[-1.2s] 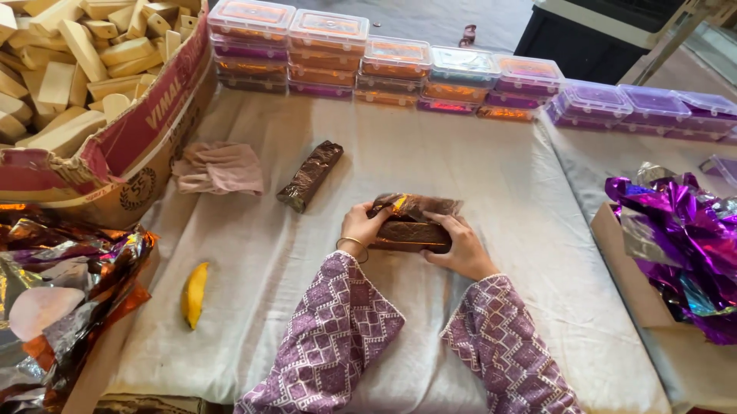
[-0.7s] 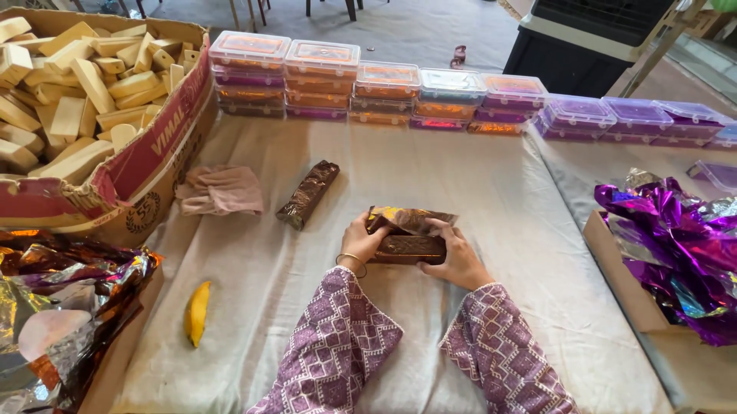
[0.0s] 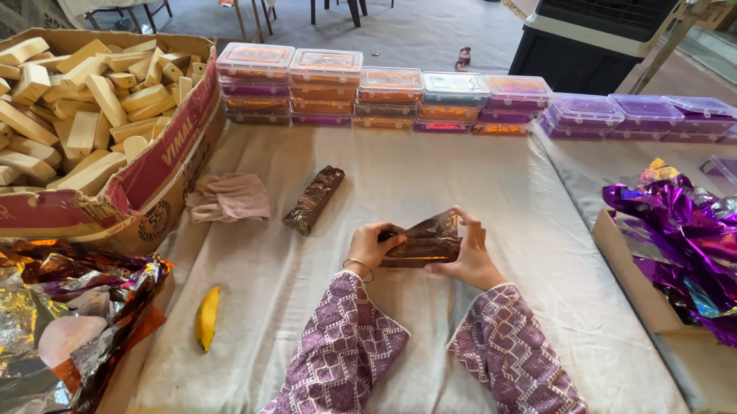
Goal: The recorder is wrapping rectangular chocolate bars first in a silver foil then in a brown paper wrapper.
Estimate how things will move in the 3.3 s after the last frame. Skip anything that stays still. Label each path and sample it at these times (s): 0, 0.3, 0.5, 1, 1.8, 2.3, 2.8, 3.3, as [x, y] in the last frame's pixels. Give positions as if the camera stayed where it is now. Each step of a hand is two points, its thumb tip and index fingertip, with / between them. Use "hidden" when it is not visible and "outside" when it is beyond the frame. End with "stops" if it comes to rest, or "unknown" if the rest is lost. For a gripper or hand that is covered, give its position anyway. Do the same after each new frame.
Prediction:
chocolate bar in shiny brown wrapper: [420, 246] [422, 247] [419, 249] [417, 251] [423, 247] [421, 247] [421, 243] [405, 219]
left hand: [403, 236]/[399, 230] [402, 235]/[400, 229] [403, 236]/[403, 230] [402, 236]/[404, 231] [421, 256]/[415, 232] [410, 244]/[413, 240] [413, 240]/[412, 235] [387, 237]/[386, 215]
right hand: [426, 268]/[459, 206] [427, 260]/[456, 202] [428, 261]/[442, 210] [428, 260]/[430, 218] [432, 254]/[425, 234] [429, 249]/[429, 235] [432, 254]/[428, 227] [430, 247]/[435, 218]

